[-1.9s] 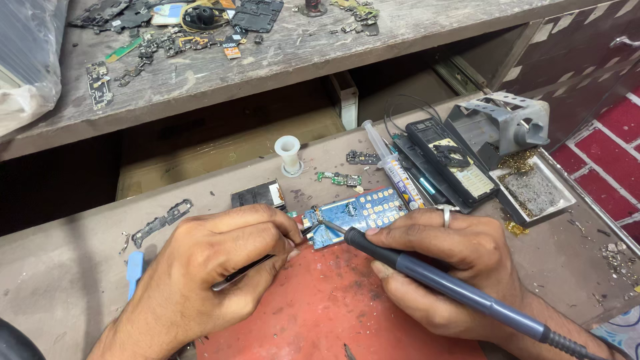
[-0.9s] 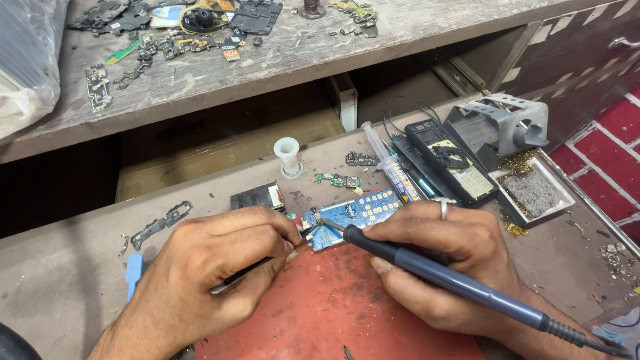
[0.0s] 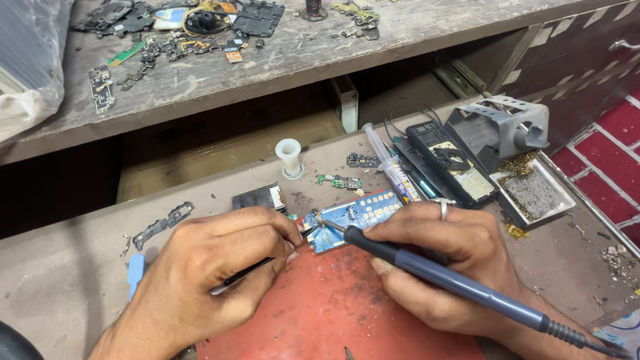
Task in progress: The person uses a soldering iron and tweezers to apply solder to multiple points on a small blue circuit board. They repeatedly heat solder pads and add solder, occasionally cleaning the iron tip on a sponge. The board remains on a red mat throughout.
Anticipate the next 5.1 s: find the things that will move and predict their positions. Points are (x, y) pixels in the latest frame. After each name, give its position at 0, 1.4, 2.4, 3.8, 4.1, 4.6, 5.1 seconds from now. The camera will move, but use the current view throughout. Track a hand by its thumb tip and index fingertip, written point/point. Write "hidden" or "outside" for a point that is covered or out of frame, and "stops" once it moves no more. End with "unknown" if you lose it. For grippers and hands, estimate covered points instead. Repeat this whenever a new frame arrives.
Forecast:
blue soldering iron: (450, 280) (455, 277) (449, 274) (447, 277) (446, 276) (447, 273) (457, 264)

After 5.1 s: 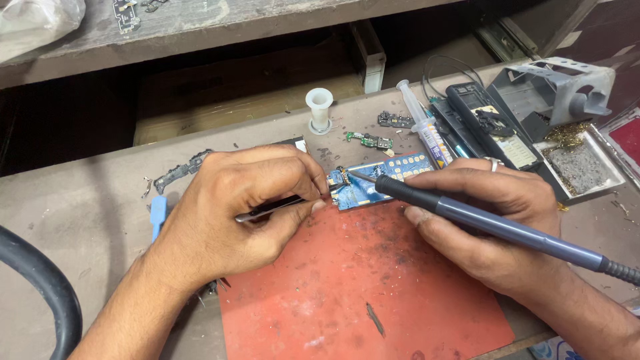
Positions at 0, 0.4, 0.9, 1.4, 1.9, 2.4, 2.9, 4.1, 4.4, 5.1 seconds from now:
left hand: (305, 209)/(305, 203) (302, 208)/(299, 203) (306, 207)/(305, 206) (303, 208)/(305, 201) (300, 212)/(306, 202) stops

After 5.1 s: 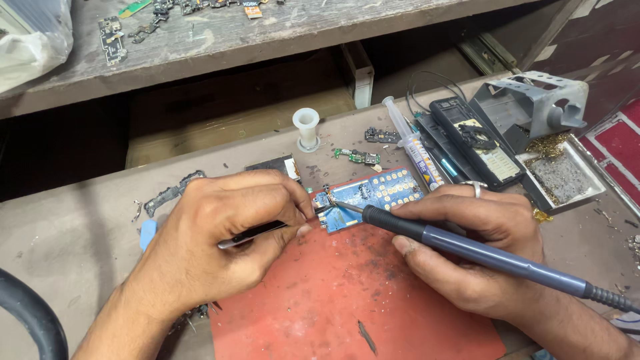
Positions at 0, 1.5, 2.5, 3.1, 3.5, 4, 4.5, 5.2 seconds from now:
blue soldering iron: (480, 254) (483, 248) (478, 248) (575, 214) outside outside outside outside
metal tweezers: (267, 227) (272, 220) (272, 220) (252, 199) (408, 64) (521, 43) (553, 58) (571, 63)
left hand: (287, 235)/(290, 226) (284, 227)/(295, 218) (288, 229)/(297, 219) (298, 194)/(288, 179) (437, 79)/(427, 70) (549, 46)/(534, 43) (575, 61)/(564, 54) (595, 66)/(581, 57)
right hand: (408, 242)/(400, 214) (409, 233)/(403, 203) (406, 235)/(401, 205) (498, 198)/(491, 154) (594, 149)/(591, 141) (586, 147)/(594, 131) (609, 156)/(608, 138) (624, 157)/(624, 147)

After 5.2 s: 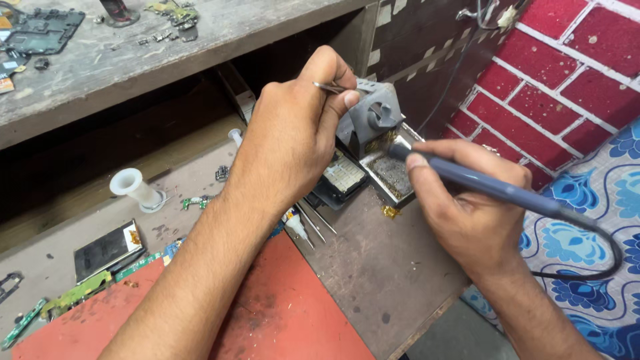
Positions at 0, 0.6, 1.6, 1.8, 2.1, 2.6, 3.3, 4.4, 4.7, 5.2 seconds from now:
blue soldering iron: (475, 180) (518, 180) (330, 166) (328, 168) (336, 171) (341, 167) (337, 169) (334, 171) (343, 171) (350, 174)
metal tweezers: (338, 90) (303, 81) (3, 217) (62, 191) (124, 194) (110, 205) (116, 209) (118, 209) (114, 202) (101, 199)
white solder wire spool: (138, 190) (138, 190) (138, 190) (138, 190) (165, 203) (173, 202) (174, 206) (167, 209) (154, 203) (131, 219)
left hand: (357, 89)/(344, 84) (328, 81)/(318, 75) (29, 210)/(50, 203) (97, 217)/(80, 186) (144, 217)/(133, 188) (145, 212)/(130, 179) (149, 214)/(134, 183) (151, 215)/(138, 187) (141, 216)/(128, 188) (136, 224)/(84, 177)
right hand: (419, 156)/(419, 146) (465, 158)/(456, 161) (270, 181)/(268, 171) (267, 185)/(265, 173) (278, 186)/(276, 177) (291, 181)/(289, 179) (290, 183)/(287, 182) (286, 186)/(285, 185) (292, 185)/(288, 182) (292, 185)/(290, 179)

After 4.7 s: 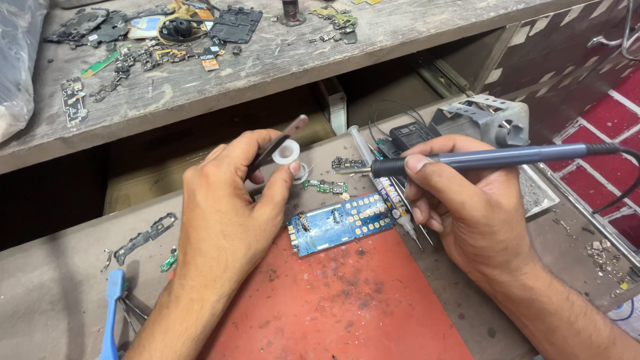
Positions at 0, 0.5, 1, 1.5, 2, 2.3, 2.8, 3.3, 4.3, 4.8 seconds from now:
blue soldering iron: (476, 159) (485, 163) (484, 168) (472, 206) (465, 221) (462, 224) (448, 239) (441, 248) (435, 269) (433, 268)
metal tweezers: (270, 151) (267, 145) (262, 171) (243, 221) (251, 250) (253, 253) (254, 260) (252, 263) (248, 264) (247, 263)
white solder wire spool: (290, 160) (277, 168) stops
left hand: (289, 166)/(280, 141) (286, 172)/(260, 124) (278, 178)/(284, 147) (275, 234)/(268, 215) (275, 250)/(272, 229) (280, 254)/(275, 234) (270, 262)/(274, 245) (270, 265)/(270, 250) (265, 263)/(267, 253) (263, 263)/(265, 252)
right hand: (421, 164)/(412, 163) (423, 164)/(416, 160) (420, 171)/(412, 162) (394, 211)/(389, 194) (389, 222)/(381, 201) (386, 226)/(378, 202) (373, 241)/(371, 219) (369, 246)/(366, 228) (365, 256)/(366, 237) (362, 255)/(366, 236)

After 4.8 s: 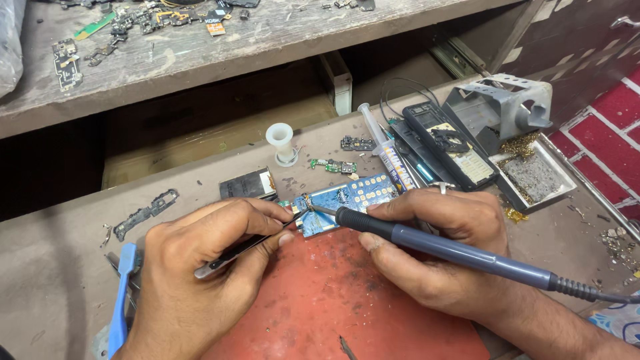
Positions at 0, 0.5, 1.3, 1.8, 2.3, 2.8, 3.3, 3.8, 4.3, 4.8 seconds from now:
blue soldering iron: (448, 251) (448, 255) (443, 267) (450, 265) (446, 263) (451, 261) (453, 259) (449, 260) (447, 267) (446, 269)
left hand: (269, 243)/(271, 231) (270, 241)/(270, 230) (270, 239)/(270, 228) (282, 235)/(273, 233) (276, 231)/(268, 234) (284, 229)/(269, 230) (282, 231)/(267, 229) stops
right hand: (373, 237)/(377, 218) (372, 240)/(374, 218) (371, 247)/(371, 225) (374, 245)/(377, 226) (372, 245)/(374, 224) (375, 242)/(380, 221) (376, 243)/(380, 222) (376, 244)/(375, 224) (373, 247)/(377, 228) (374, 250)/(376, 229)

